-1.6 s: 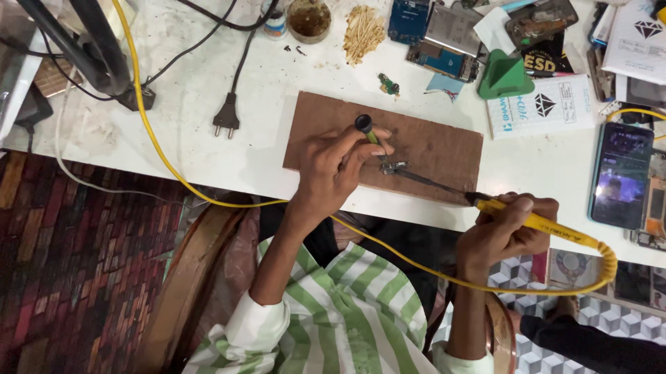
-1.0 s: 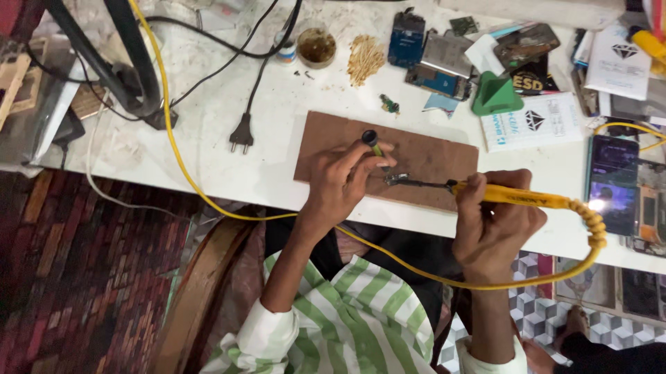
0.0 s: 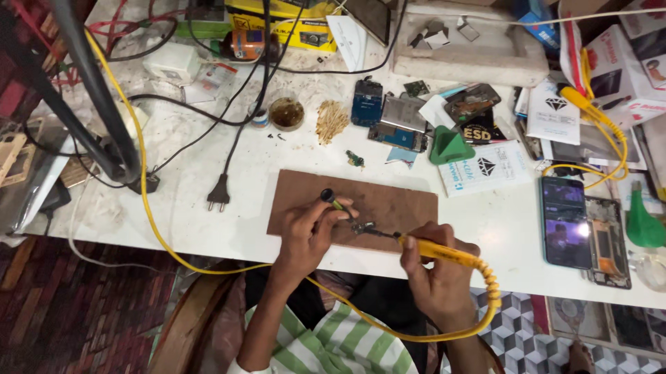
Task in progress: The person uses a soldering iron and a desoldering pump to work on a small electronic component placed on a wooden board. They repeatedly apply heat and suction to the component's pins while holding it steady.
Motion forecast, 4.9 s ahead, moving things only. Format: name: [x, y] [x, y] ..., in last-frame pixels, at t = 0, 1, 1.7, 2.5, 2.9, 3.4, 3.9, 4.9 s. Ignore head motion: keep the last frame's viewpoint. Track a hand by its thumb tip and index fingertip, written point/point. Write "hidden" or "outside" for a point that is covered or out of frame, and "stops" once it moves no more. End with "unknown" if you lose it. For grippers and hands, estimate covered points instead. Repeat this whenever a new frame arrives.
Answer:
yellow soldering iron: [413, 244] [416, 253] [443, 210] [402, 139] [381, 129] [397, 118] [352, 120] [352, 127]
green and black screwdriver: [338, 206] [338, 206] [341, 202] [338, 198] [337, 195] [340, 188] [339, 197] [339, 205]
left hand: [336, 211]/[345, 201] [335, 210]/[342, 201] [340, 205]/[348, 194] [338, 203]/[347, 192] [339, 202]/[345, 192] [340, 198]/[345, 188] [341, 203]/[347, 197] [341, 211]/[346, 205]
right hand: [407, 237]/[417, 238] [413, 249]/[420, 246] [444, 223]/[460, 215] [410, 135]/[402, 137] [390, 133]/[388, 129] [411, 120]/[406, 120] [361, 122]/[363, 118] [362, 134]/[354, 123]

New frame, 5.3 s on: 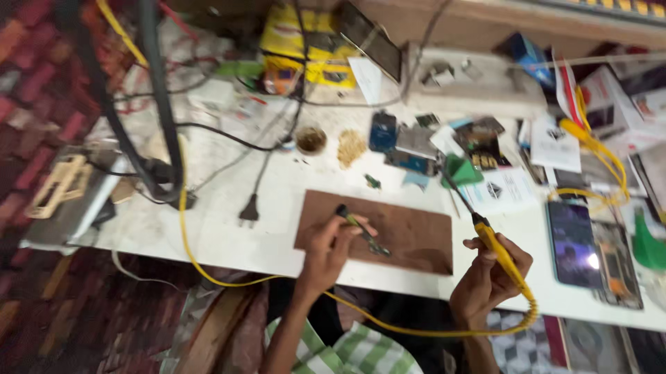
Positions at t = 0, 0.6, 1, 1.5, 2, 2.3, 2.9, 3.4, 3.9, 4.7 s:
yellow soldering iron: [485, 233] [483, 250] [496, 265] [486, 266] [468, 267] [472, 271] [469, 263] [472, 260] [462, 263] [470, 261]
green and black screwdriver: [355, 222] [361, 224] [351, 223] [345, 218] [343, 220] [354, 229] [339, 215] [339, 215] [349, 218] [351, 223]
small circuit board with metal port: [379, 249] [379, 249] [374, 238] [380, 235] [379, 236] [376, 232] [374, 232] [373, 229] [374, 231] [374, 247]
left hand: [353, 227]/[361, 221] [363, 229]/[367, 223] [353, 226]/[357, 220] [347, 222]/[352, 216] [349, 223]/[354, 218] [353, 229]/[361, 223] [341, 218]/[345, 210] [340, 217]/[348, 211] [348, 219]/[355, 214] [352, 226]/[359, 217]
right hand: [492, 250]/[499, 236] [512, 266]/[499, 254] [533, 282]/[515, 267] [530, 274]/[502, 269] [508, 276]/[484, 270] [512, 274]/[486, 269] [504, 274]/[480, 264] [513, 263]/[486, 262] [502, 266]/[476, 264] [508, 262]/[485, 261]

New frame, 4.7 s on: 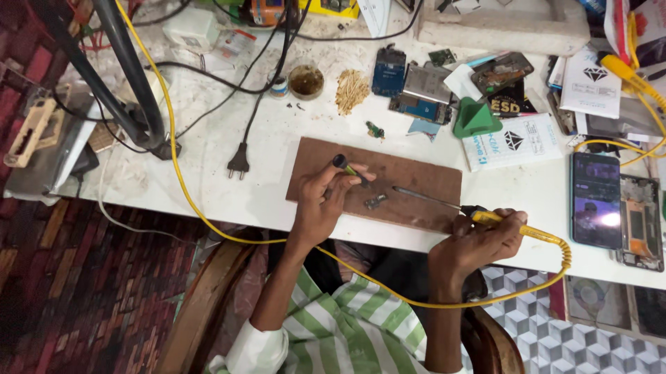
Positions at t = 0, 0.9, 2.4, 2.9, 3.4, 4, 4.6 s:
yellow soldering iron: [482, 217] [472, 228] [474, 229] [475, 228] [482, 232] [480, 232] [476, 235]
green and black screwdriver: [352, 171] [348, 175] [351, 176] [356, 181] stops
right hand: [525, 221]/[498, 218] [519, 230]/[496, 230] [522, 232]/[495, 232] [520, 229]/[494, 232] [525, 236]/[500, 237] [523, 233]/[496, 234] [519, 236]/[495, 239]

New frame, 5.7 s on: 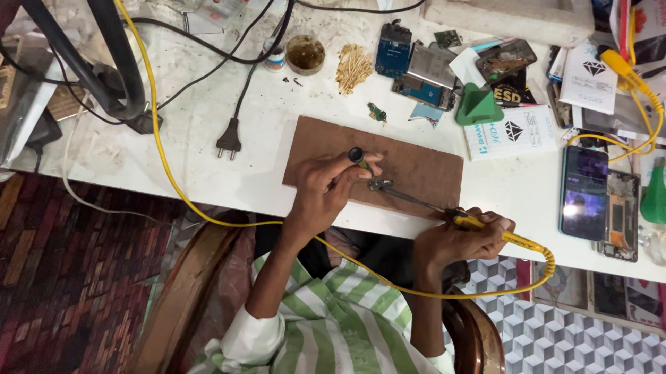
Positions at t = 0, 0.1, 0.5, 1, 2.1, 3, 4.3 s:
yellow soldering iron: [465, 220] [463, 220] [460, 221] [444, 209] [446, 202] [501, 169] [433, 85]
green and black screwdriver: [363, 164] [362, 164] [358, 165] [355, 164] [347, 167] [366, 157] [364, 162]
left hand: [363, 165]/[374, 152] [362, 165]/[373, 152] [356, 164]/[369, 158] [351, 163]/[368, 152] [343, 165]/[359, 160] [361, 163]/[375, 149] [366, 168]/[377, 159]
right hand: [505, 224]/[482, 224] [508, 223]/[485, 224] [500, 220]/[477, 225] [467, 201]/[454, 210] [448, 189]/[448, 195] [537, 171]/[541, 164] [461, 98]/[460, 91]

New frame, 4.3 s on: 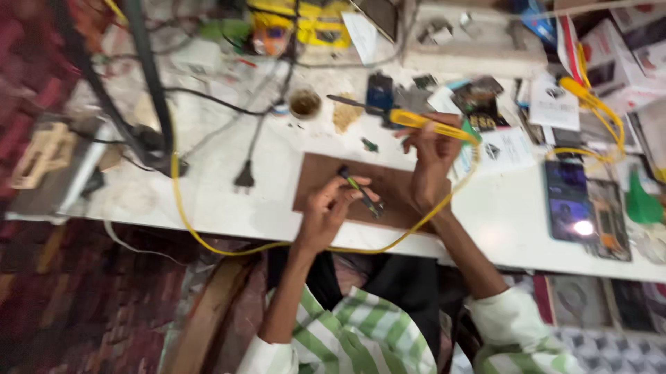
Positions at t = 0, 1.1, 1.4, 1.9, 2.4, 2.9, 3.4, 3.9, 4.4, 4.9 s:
yellow soldering iron: [404, 118] [474, 216] [477, 217] [474, 218] [475, 220] [476, 221] [477, 217] [471, 218] [465, 218] [461, 223]
green and black screwdriver: [355, 185] [357, 186] [365, 194] [363, 197] [355, 192] [342, 187] [338, 186] [358, 190] [366, 196] [367, 199]
small circuit board with metal port: [375, 209] [375, 209] [382, 206] [379, 207] [381, 204] [380, 202] [377, 197] [379, 196] [382, 198] [379, 203]
left hand: [357, 190]/[366, 182] [353, 190]/[366, 178] [361, 192]/[374, 186] [359, 197]/[374, 190] [356, 191]/[364, 194] [346, 186]/[355, 184] [340, 187]/[349, 181] [357, 188]/[370, 182] [361, 193]/[374, 189] [358, 199]/[375, 190]
right hand: [428, 126]/[428, 121] [516, 217]/[494, 215] [515, 215]/[494, 216] [512, 217]/[494, 217] [514, 219]/[495, 218] [513, 221]/[494, 217] [513, 221]/[495, 217] [512, 218]/[491, 218] [507, 216]/[484, 219] [502, 219]/[483, 221]

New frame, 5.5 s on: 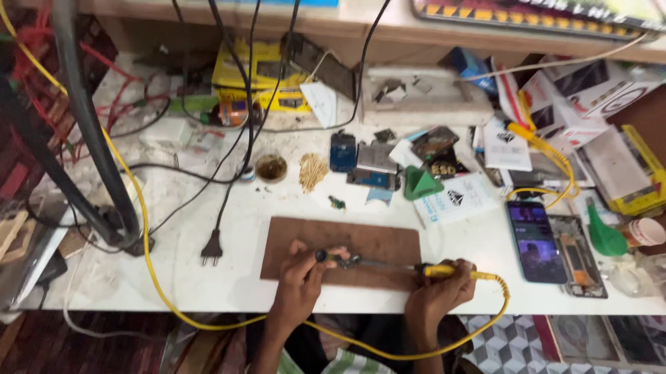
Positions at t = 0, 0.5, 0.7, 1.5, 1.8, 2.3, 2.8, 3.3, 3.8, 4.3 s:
yellow soldering iron: [433, 270] [435, 270] [430, 267] [426, 263] [423, 262] [423, 260] [424, 262] [433, 257] stops
green and black screwdriver: [332, 258] [327, 255] [326, 250] [323, 250] [322, 250] [323, 250] [322, 249] [313, 245] [305, 233] [308, 235]
small circuit board with metal port: [350, 261] [350, 258] [345, 255] [341, 257] [339, 256] [338, 255] [338, 257] [344, 258] [344, 258] [341, 249]
left hand: [325, 256]/[339, 247] [322, 253]/[336, 245] [322, 253]/[335, 243] [323, 250]/[334, 240] [323, 250]/[334, 238] [323, 250]/[334, 243] [322, 249]/[330, 248] [313, 246]/[324, 249] [308, 236]/[318, 229] [310, 241]/[320, 234]

